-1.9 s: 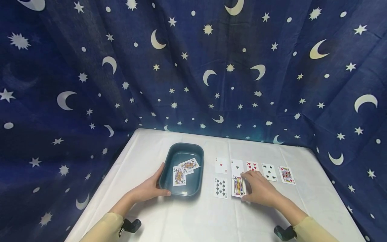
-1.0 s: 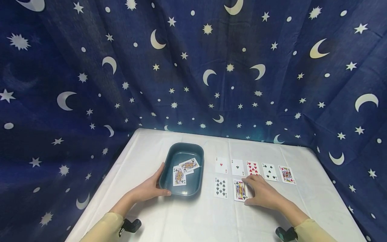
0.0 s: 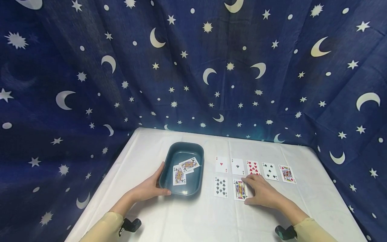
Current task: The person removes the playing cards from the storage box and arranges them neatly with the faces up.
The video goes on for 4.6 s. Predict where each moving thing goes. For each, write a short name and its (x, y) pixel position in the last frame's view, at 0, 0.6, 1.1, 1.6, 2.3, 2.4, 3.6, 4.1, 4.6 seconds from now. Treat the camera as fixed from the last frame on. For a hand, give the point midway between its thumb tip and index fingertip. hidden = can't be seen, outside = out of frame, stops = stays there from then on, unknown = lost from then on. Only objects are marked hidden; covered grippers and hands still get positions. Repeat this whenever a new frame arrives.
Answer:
queen of clubs playing card: (189, 164) (189, 164) (189, 164) (189, 164) (189, 164) (187, 165) (183, 167) stops
right hand: (245, 192) (245, 192) (244, 189) (227, 168) (190, 164) (188, 166) (183, 172) stops

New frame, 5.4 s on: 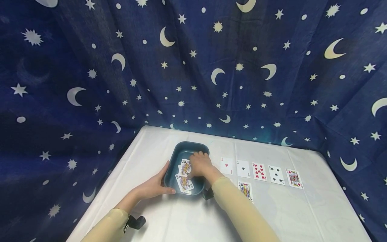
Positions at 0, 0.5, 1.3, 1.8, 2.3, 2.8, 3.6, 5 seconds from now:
queen of clubs playing card: (187, 167) (187, 167) (193, 160) (222, 160) (250, 176) (261, 189) (264, 196) (264, 195)
right hand: (190, 170) (190, 171) (197, 162) (227, 161) (255, 177) (266, 190) (269, 199) (269, 200)

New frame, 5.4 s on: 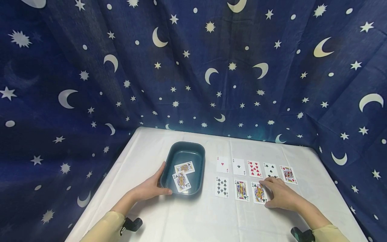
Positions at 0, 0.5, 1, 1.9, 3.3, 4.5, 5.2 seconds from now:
right hand: (264, 196) (260, 186) (230, 169) (188, 177) (187, 181) stops

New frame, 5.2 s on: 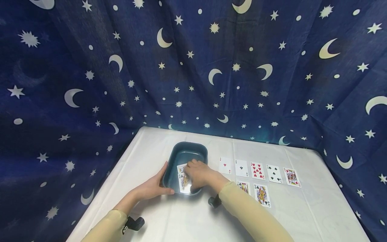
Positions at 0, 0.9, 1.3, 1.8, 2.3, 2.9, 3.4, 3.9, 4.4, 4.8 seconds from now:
queen of spades playing card: (186, 183) (185, 184) (185, 184) (185, 180) (205, 165) (252, 174) (272, 187) (281, 197) stops
right hand: (189, 183) (189, 185) (187, 185) (188, 180) (208, 166) (255, 174) (278, 189) (286, 200) stops

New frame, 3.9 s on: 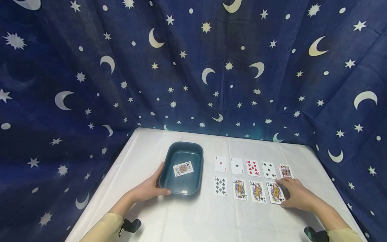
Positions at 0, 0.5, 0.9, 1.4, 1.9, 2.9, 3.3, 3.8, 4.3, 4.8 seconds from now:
right hand: (280, 196) (281, 197) (281, 198) (281, 197) (280, 196) (217, 164) (190, 169) (183, 177) (182, 179) (179, 181)

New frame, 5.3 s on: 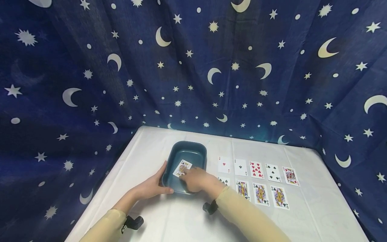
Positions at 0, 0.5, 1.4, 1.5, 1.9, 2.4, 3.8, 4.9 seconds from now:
right hand: (182, 182) (185, 179) (187, 172) (187, 171) (187, 170) (186, 171) (182, 172) (180, 178)

